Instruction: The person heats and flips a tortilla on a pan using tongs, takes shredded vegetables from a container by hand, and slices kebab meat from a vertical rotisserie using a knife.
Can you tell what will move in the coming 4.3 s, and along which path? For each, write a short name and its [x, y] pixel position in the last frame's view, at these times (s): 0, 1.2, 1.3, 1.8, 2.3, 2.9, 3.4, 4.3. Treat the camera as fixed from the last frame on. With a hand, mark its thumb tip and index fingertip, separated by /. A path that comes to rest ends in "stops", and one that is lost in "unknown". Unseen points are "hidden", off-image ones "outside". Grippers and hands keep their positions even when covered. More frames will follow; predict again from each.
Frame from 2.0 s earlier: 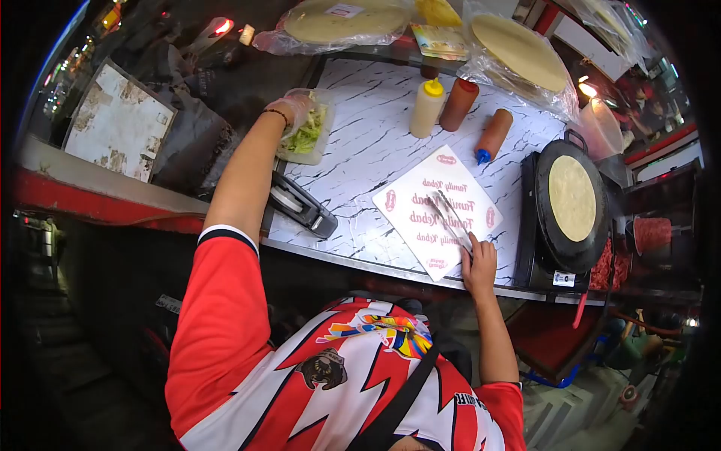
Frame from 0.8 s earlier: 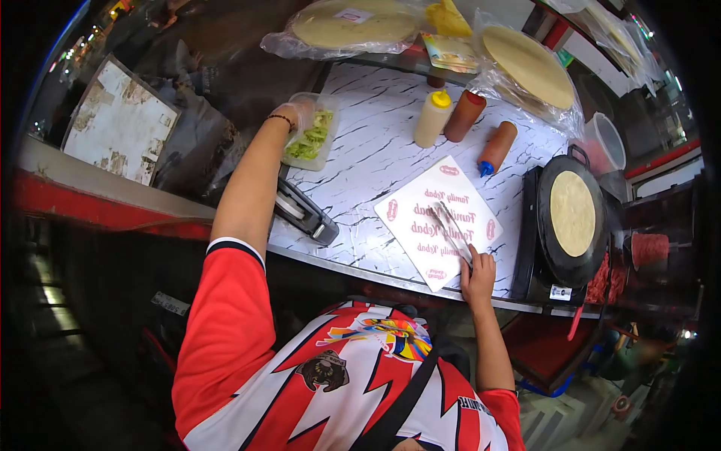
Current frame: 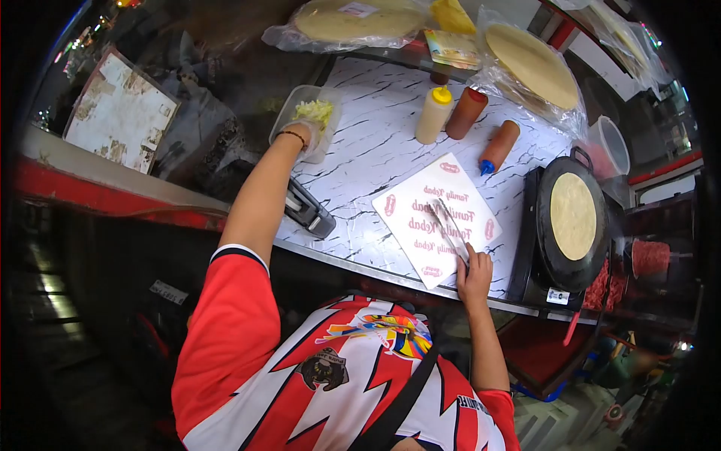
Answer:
left hand: [312, 141]/[315, 129] [309, 115]/[318, 100] [309, 113]/[318, 95] [311, 128]/[321, 118] [309, 108]/[312, 101] [303, 107]/[310, 101] [312, 119]/[315, 113] [305, 109]/[307, 110]

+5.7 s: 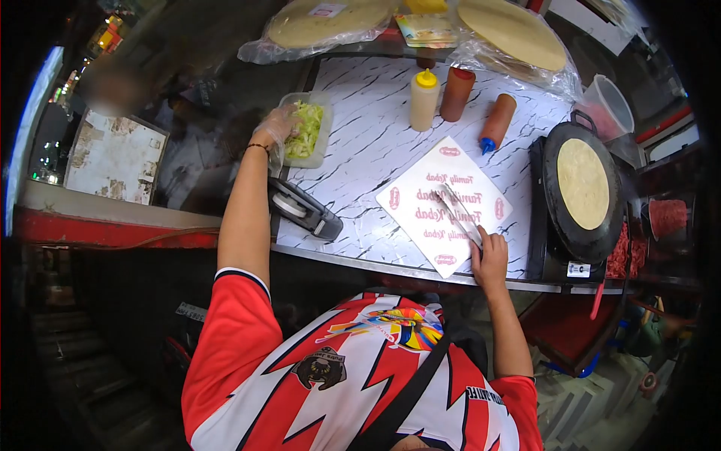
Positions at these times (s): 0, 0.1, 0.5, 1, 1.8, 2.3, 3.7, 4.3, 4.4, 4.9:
metal tongs: [460, 215] [459, 215] [461, 215] [462, 215] [461, 216] [588, 268] [623, 230] [622, 257] [609, 236] [652, 195]
round tortilla: [582, 184] [582, 184] [582, 184] [582, 184] [582, 184] [582, 184] [582, 184] [582, 184] [580, 200] [586, 190]
left hand: [301, 128]/[300, 114] [300, 130]/[300, 118] [294, 117]/[297, 115] [298, 119]/[299, 108] [290, 112]/[286, 112] [284, 119]/[281, 113] [450, 186]/[447, 173] stops
right hand: [473, 244]/[480, 226] [473, 244]/[480, 226] [474, 245]/[480, 226] [473, 244]/[480, 227] [474, 245]/[480, 227] [580, 268]/[597, 252] [625, 252]/[629, 239] [635, 275]/[637, 262] [621, 258]/[621, 245] [654, 225]/[660, 211]

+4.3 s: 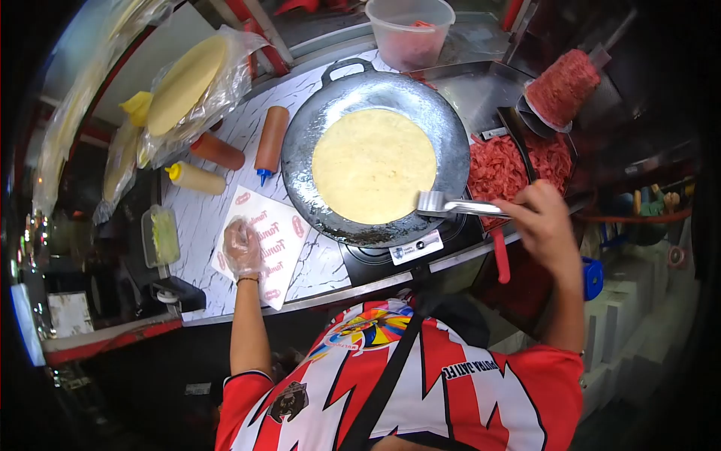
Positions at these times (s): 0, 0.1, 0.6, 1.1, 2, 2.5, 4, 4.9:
metal tongs: [462, 207] [408, 196] [457, 84] [437, 176] [395, 200] [369, 211] [436, 188] [400, 201]
round tortilla: [374, 166] [373, 165] [383, 152] stops
left hand: [246, 231]/[240, 222] [248, 232]/[242, 222] [248, 231]/[241, 222] [250, 232]/[242, 223] [164, 243]/[158, 234] [120, 196]/[115, 190] [264, 244]/[253, 232] [266, 252]/[259, 236]
right hand: [513, 216]/[498, 199] [460, 209]/[442, 194] [492, 125]/[494, 94] [471, 200]/[470, 178] [416, 230]/[424, 213] [394, 246]/[405, 227] [468, 214]/[468, 190] [420, 239]/[435, 215]

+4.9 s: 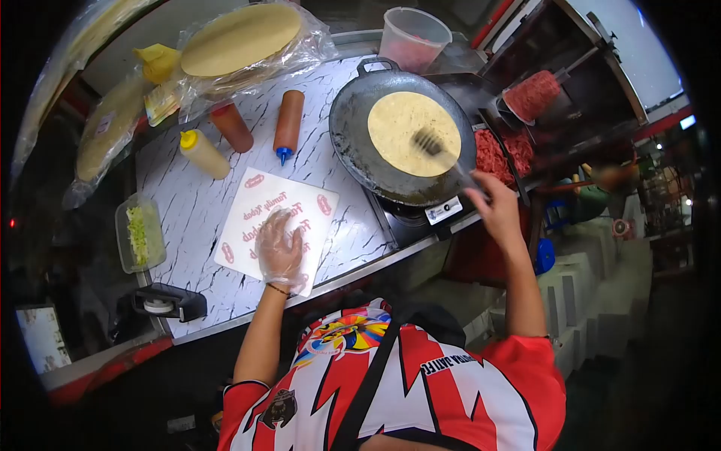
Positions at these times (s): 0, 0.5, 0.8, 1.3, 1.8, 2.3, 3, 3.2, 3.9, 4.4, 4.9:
metal tongs: [451, 163] [441, 184] [456, 177] [470, 132] [496, 121] [466, 150] [477, 156] [515, 136] [512, 152] [433, 154] [294, 241]
left hand: [297, 231]/[289, 214] [295, 235]/[291, 217] [295, 235]/[291, 219] [301, 233]/[297, 215] [303, 229]/[297, 211] [309, 225]/[303, 209] [305, 227]/[299, 210] [304, 228]/[298, 211] [305, 228]/[297, 212] [273, 230]/[262, 217] [234, 247]/[221, 235]
right hand: [470, 189]/[477, 172] [457, 214]/[463, 196] [472, 202]/[480, 188] [491, 151]/[493, 140] [517, 148]/[520, 135] [506, 167]/[503, 150] [511, 167]/[510, 152] [534, 153]/[534, 143] [530, 165]/[530, 153] [464, 185]/[466, 166] [340, 270]/[337, 252]

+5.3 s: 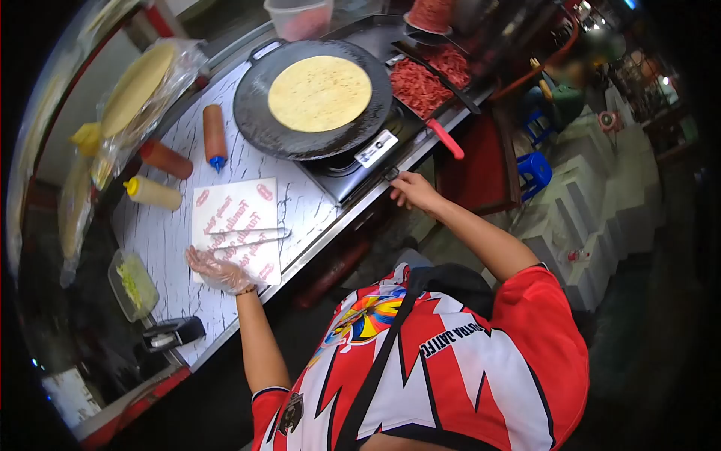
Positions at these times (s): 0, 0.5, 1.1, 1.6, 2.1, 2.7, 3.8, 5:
long red-handled knife: [431, 123] [431, 123] [431, 123] [435, 124] [479, 150] [460, 14] [437, 17] [433, 34]
long black spatula: [439, 77] [439, 77] [436, 80] [413, 77] [414, 44] [417, 47] [423, 43] [419, 35]
left hand: [201, 255]/[188, 251] [217, 221]/[215, 210] [462, 90]/[469, 99] [457, 114]/[450, 105] [445, 56]/[440, 69] [451, 69]/[449, 84] [461, 59]/[455, 76] [453, 44]/[455, 63]
right hand: [390, 182]/[390, 186] [411, 179]/[417, 175] [480, 108]/[477, 98] [452, 134]/[442, 139] [518, 173]/[514, 179] [498, 81]/[494, 73] [462, 74]/[460, 68] [471, 85]/[470, 81]

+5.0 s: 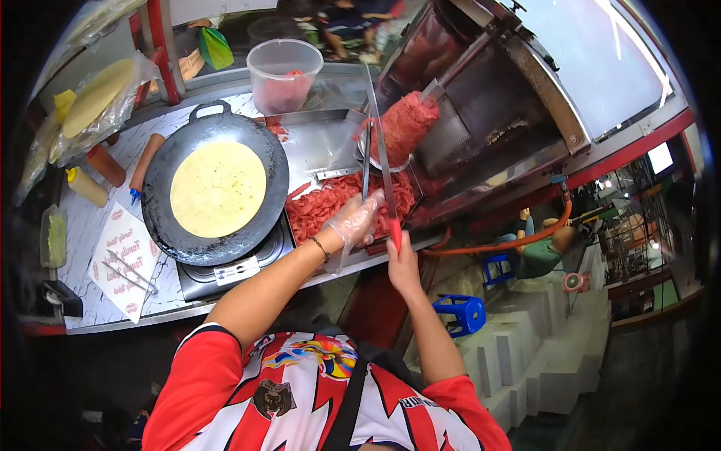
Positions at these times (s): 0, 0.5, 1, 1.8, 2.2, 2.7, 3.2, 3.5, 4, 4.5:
long red-handled knife: [383, 163] [416, 190] [399, 150] [406, 216] [420, 156] [401, 126] [388, 119] [379, 143] [420, 213] [424, 217]
left hand: [381, 191]/[375, 214] [359, 198]/[364, 227] [373, 215]/[369, 236] [351, 178]/[358, 205] [352, 207]/[358, 235] [374, 218]/[371, 244] [376, 206]/[375, 230] [372, 190]/[377, 218] [353, 176]/[355, 203] [348, 181]/[349, 211]
right hand: [389, 241]/[393, 235] [435, 280]/[434, 274] [387, 232]/[392, 220] [431, 295]/[432, 286] [433, 257]/[430, 251] [389, 214]/[390, 209] [388, 206]/[393, 203] [396, 221]/[400, 218] [464, 295]/[466, 285] [473, 294]/[476, 286]

